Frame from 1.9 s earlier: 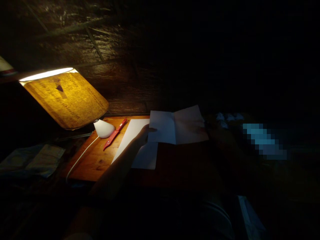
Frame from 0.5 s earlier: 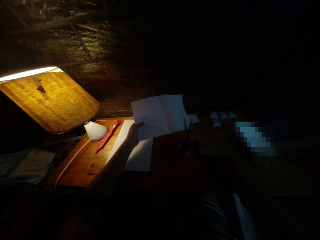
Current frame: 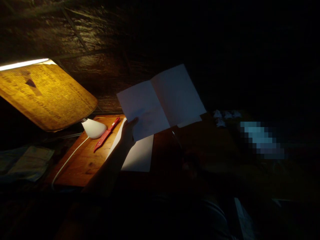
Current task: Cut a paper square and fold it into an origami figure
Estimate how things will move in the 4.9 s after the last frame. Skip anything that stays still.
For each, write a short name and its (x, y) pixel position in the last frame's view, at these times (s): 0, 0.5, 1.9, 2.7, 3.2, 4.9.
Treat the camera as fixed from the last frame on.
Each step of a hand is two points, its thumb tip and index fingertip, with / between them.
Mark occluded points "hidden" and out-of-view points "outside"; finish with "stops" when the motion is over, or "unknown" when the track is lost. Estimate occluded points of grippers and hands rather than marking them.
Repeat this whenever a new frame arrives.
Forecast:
white paper sheet: (158, 105) (166, 110) (170, 118) (169, 117) (169, 117) hidden
left hand: (140, 118)/(139, 113) (146, 121)/(145, 119) (151, 125)/(151, 123) stops
right hand: (181, 167)/(183, 168) (177, 164)/(181, 170) (176, 159)/(178, 166) stops

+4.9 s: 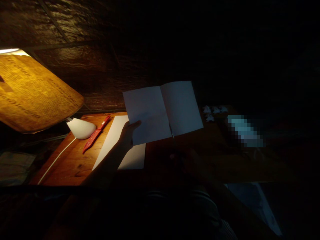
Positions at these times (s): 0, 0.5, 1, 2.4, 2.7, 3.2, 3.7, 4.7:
white paper sheet: hidden (160, 112) (162, 114) hidden (161, 120) (161, 122) (158, 122) (160, 120)
scissors: (173, 137) (173, 136) (174, 137) (172, 141) stops

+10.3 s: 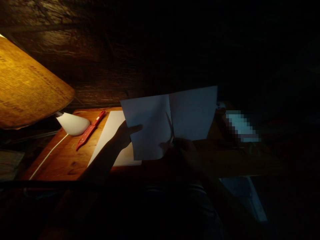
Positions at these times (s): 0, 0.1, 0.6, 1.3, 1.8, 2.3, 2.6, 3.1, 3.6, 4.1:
right hand: (166, 144)/(163, 146) (165, 144)/(163, 145) (167, 145)/(165, 146) (166, 144)/(164, 147) (165, 144)/(165, 147) (165, 143)/(167, 148) (165, 144)/(167, 149) (166, 144)/(168, 149) stops

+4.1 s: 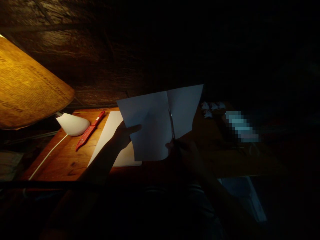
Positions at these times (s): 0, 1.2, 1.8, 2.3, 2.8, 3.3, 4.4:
white paper sheet: (159, 121) (160, 123) (163, 123) (163, 127) (164, 129) stops
left hand: (142, 126)/(139, 112) (143, 126)/(141, 114) (144, 129)/(143, 117) (144, 129)/(142, 119) unknown
right hand: (166, 144)/(170, 150) (168, 146)/(168, 152) (170, 143)/(168, 147) (172, 143)/(171, 147) (171, 140)/(170, 145) (171, 139)/(173, 144) (171, 137)/(170, 142)

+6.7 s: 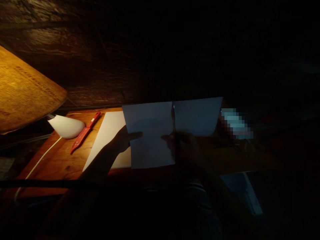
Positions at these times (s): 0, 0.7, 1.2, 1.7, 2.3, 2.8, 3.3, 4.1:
white paper sheet: (162, 129) (162, 129) (161, 130) (151, 134) (146, 125) (142, 123) (139, 122) (139, 122)
scissors: (174, 124) (174, 124) (174, 124) (175, 124) (178, 125) (175, 127) (184, 117) (176, 109)
left hand: (144, 134)/(144, 121) (144, 133)/(143, 119) (144, 134)/(143, 119) (144, 133)/(142, 118) (141, 127)/(138, 114) (136, 123)/(135, 114) (133, 121)/(132, 115) (133, 121)/(132, 116)
right hand: (166, 136)/(163, 139) (167, 137)/(163, 139) (167, 137)/(162, 140) (166, 137)/(162, 139) (172, 134)/(171, 142) (169, 149)/(172, 154) (188, 127)/(190, 127) (181, 107)/(181, 108)

